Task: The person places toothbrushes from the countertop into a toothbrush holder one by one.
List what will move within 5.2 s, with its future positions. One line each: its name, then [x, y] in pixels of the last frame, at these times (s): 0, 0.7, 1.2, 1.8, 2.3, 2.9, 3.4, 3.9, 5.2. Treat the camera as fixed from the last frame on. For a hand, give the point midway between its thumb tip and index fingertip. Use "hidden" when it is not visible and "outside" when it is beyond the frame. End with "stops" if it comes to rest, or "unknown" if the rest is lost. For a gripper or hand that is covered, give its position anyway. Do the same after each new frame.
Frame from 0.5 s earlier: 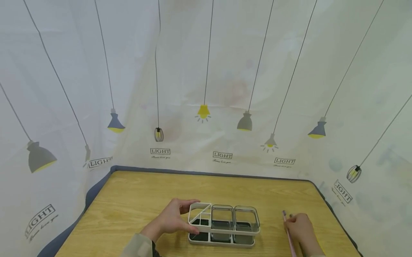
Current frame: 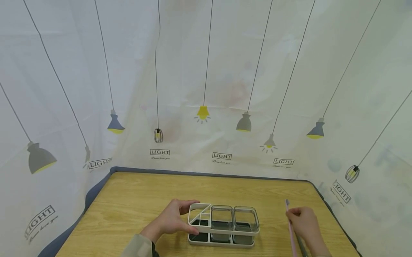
pink toothbrush: [291, 230] [291, 221] [283, 205] [268, 192] [251, 185] [227, 186] [208, 197] [204, 209] [202, 213]
right hand: [284, 208] [284, 198] [280, 186] [265, 175] [250, 171] [228, 172] [209, 181] [205, 196] [220, 198]

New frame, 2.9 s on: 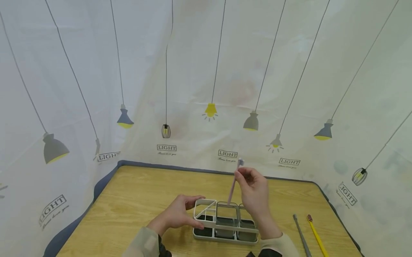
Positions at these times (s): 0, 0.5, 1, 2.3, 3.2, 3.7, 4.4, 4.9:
pink toothbrush: [234, 183] [215, 193] [210, 205] [208, 208] stops
right hand: [235, 170] [216, 178] [211, 192] [226, 195] [291, 201] [297, 216] [294, 219] [295, 219]

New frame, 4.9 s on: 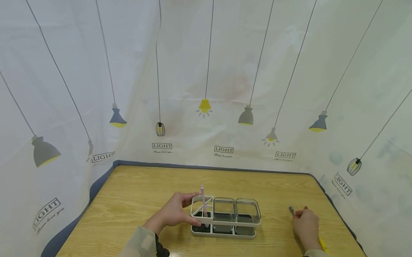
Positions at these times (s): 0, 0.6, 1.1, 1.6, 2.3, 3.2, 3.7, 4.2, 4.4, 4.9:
gray toothbrush: [297, 226] [298, 224] [301, 216] [297, 202] [280, 182] [251, 176] [233, 178] [220, 180] [215, 182] [211, 187]
right hand: [292, 212] [293, 207] [294, 195] [289, 179] [276, 163] [249, 160] [232, 161] [220, 164] [216, 167] [212, 169]

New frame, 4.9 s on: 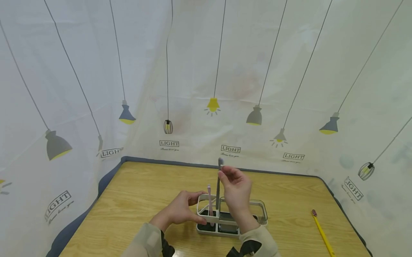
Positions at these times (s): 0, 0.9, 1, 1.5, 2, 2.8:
gray toothbrush: [218, 186] [218, 200] [218, 201] stops
right hand: [219, 169] [218, 187] [218, 188] [218, 191] [218, 194] [226, 194]

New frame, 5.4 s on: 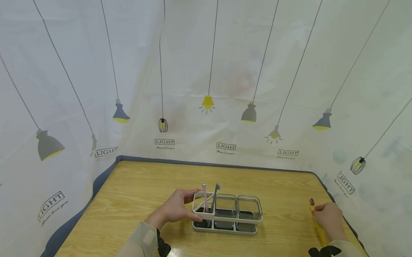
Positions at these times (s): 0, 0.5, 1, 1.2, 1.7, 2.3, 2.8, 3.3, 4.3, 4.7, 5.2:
yellow toothbrush: hidden [310, 207] [302, 182] [293, 175] [262, 167] [236, 162] [220, 171] [213, 193] [208, 206] stops

